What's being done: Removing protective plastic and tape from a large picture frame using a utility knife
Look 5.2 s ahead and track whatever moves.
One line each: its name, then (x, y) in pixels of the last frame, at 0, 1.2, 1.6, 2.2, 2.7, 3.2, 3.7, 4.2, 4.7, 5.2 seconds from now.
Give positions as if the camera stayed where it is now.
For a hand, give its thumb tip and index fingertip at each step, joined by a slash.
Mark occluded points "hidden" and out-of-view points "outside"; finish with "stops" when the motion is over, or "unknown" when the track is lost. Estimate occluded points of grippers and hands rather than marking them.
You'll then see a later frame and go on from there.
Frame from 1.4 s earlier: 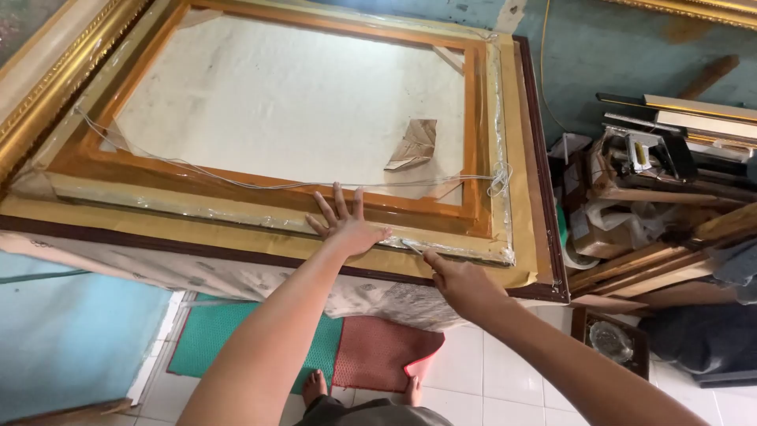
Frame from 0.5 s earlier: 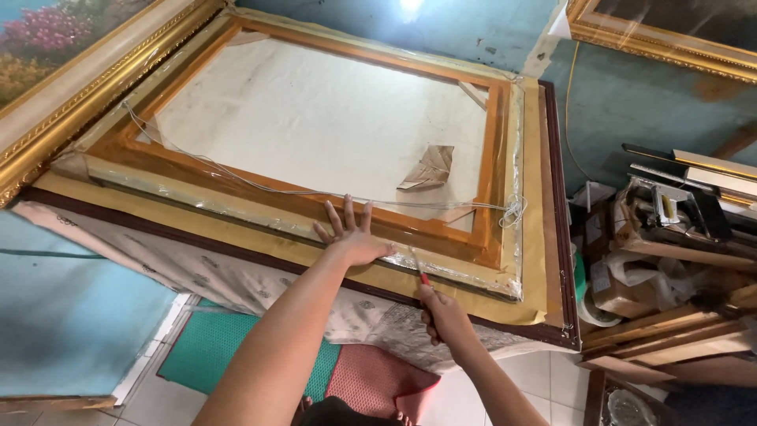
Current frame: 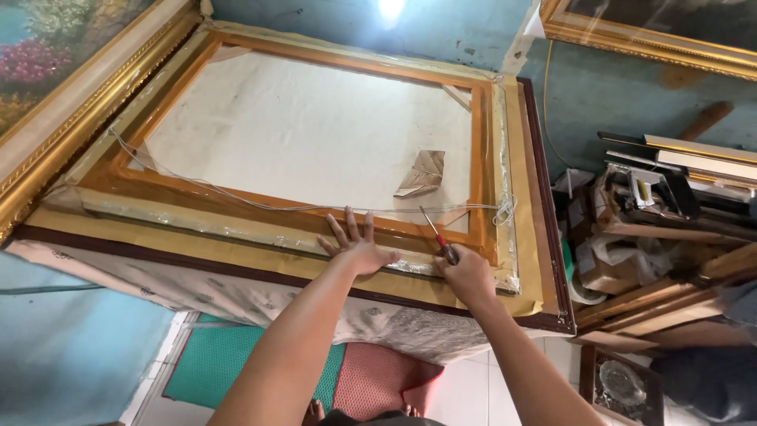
red-handled screwdriver-like tool: (440, 238) (417, 243) (423, 245) (555, 248) (585, 269) (472, 215) (440, 200) (422, 221) (420, 218) (416, 216)
left hand: (401, 254)/(369, 216) (393, 281)/(390, 274) (394, 287)/(404, 264) (403, 296)/(403, 262) (408, 299)/(399, 262) (398, 309)/(396, 269) (398, 320)/(398, 271) (396, 320)/(398, 271) (401, 326)/(397, 272) (399, 320)/(394, 268)
right hand: (434, 264)/(438, 262) (424, 261)/(428, 263) (425, 264)/(430, 263) (537, 263)/(534, 271) (567, 280)/(568, 293) (455, 207)/(462, 224) (422, 198)/(425, 215) (401, 226)/(409, 241) (398, 222)/(412, 237) (396, 217)/(401, 235)

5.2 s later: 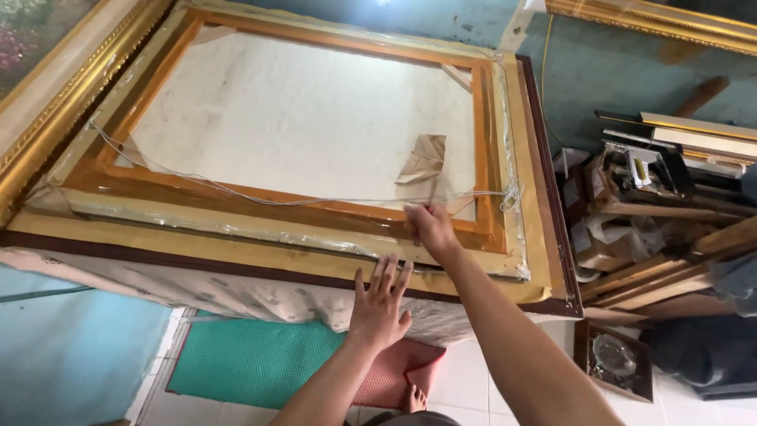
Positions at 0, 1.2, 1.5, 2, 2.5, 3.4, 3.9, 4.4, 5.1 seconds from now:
red-handled screwdriver-like tool: (428, 207) (419, 212) (395, 223) (368, 229) (370, 261) (367, 260) (371, 262) stops
left hand: (413, 312)/(410, 263) (325, 234)/(302, 192) (338, 240)/(300, 191) (337, 246)/(298, 190) (332, 247)/(296, 189) (335, 246)/(298, 194) stops
right hand: (407, 208)/(413, 227) (399, 226)/(410, 239) (385, 237)/(400, 248) (371, 247)/(384, 244) (373, 273)/(367, 254) (374, 279)/(368, 259) (379, 283)/(372, 262) (387, 274)/(382, 264) (382, 276)/(376, 257)

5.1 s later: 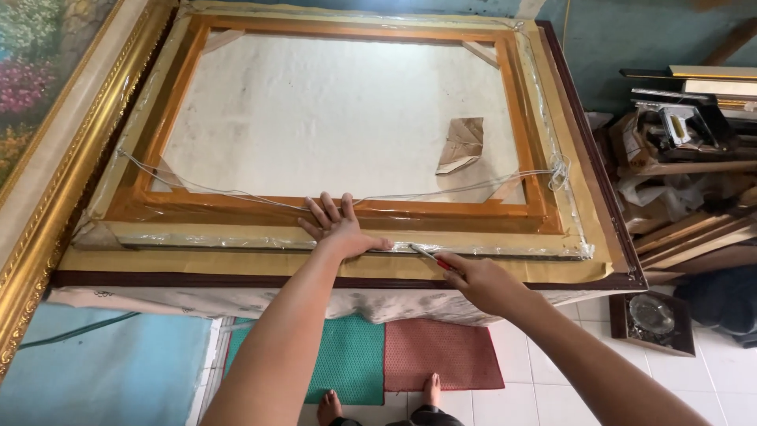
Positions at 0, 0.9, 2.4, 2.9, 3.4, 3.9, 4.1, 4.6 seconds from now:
red-handled screwdriver-like tool: (438, 260) (439, 259) (434, 267) (467, 229) (413, 239) (469, 229) (560, 244) (660, 228)
right hand: (447, 274)/(435, 255) (444, 271)/(442, 261) (429, 280)/(444, 295) (449, 244)/(461, 265) (413, 258)/(417, 241) (445, 248)/(451, 244) (531, 258)/(535, 259) (639, 238)/(634, 246)

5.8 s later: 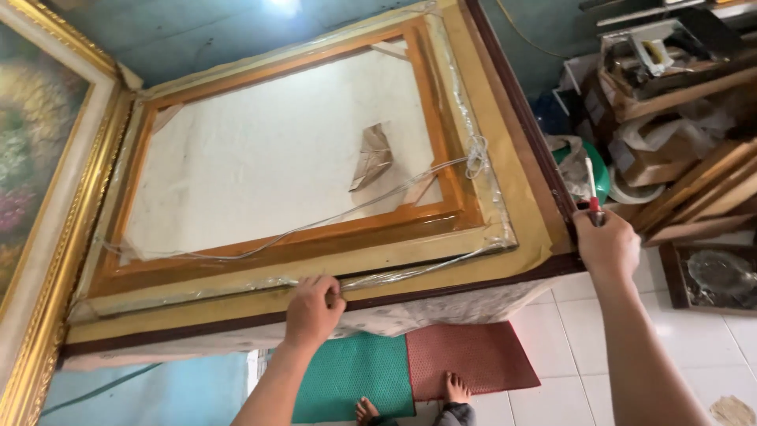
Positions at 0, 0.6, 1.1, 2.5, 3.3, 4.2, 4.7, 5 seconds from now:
red-handled screwdriver-like tool: (593, 199) (322, 262) (293, 289) (299, 288) (313, 288) (312, 292) (296, 257) (280, 262)
left hand: (335, 296)/(339, 296) (303, 291)/(298, 304) (246, 274)/(220, 242) (262, 276)/(228, 241) stops
right hand: (583, 214)/(580, 230) (319, 288)/(316, 255) (296, 300)/(294, 281) (302, 303)/(299, 279) (311, 294)/(321, 301) (306, 304)/(319, 317) (290, 269)/(303, 272) (289, 279)/(289, 266)

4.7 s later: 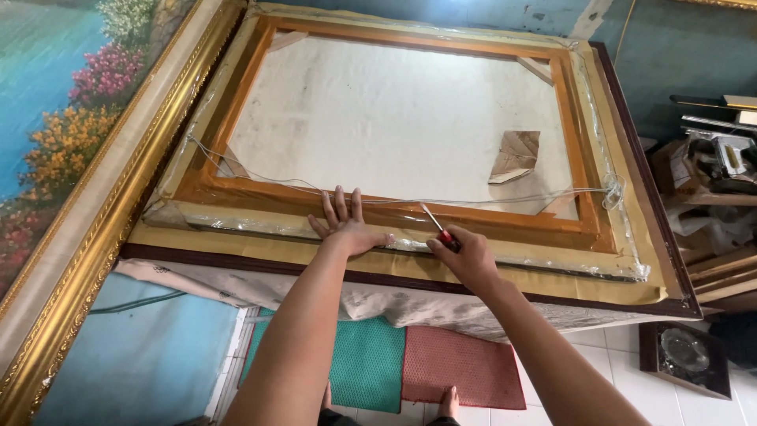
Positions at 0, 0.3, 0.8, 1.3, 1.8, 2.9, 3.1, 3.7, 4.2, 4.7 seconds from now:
red-handled screwdriver-like tool: (441, 231) (407, 231) (410, 217) (408, 220) (406, 226) (409, 219) (415, 214) (418, 215) (407, 220) (420, 212)
right hand: (432, 240)/(442, 247) (415, 249)/(415, 237) (410, 238)/(414, 232) stops

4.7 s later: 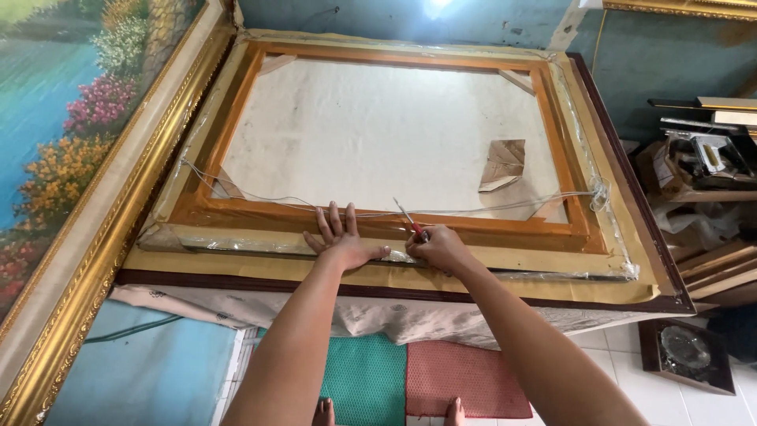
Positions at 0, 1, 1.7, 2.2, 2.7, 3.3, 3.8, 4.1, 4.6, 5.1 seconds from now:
red-handled screwdriver-like tool: (413, 224) (401, 232) (392, 228) (398, 217) (417, 231) (447, 213) (448, 213) (448, 212) (487, 215) (676, 330)
left hand: (390, 251)/(349, 207) (389, 250)/(350, 207) (390, 251)/(351, 209) (389, 250)/(350, 207) (389, 250)/(349, 206) (407, 250)/(402, 249) (408, 254)/(402, 252) (402, 235)/(401, 237) (441, 247)/(440, 246) (634, 291)/(628, 293)
right hand: (404, 253)/(407, 248) (401, 251)/(409, 253) (405, 254)/(402, 242) (398, 248)/(404, 238) (408, 259)/(417, 242) (432, 224)/(439, 240) (432, 224)/(438, 241) (430, 224)/(437, 241) (460, 220)/(460, 215) (666, 312)/(656, 307)

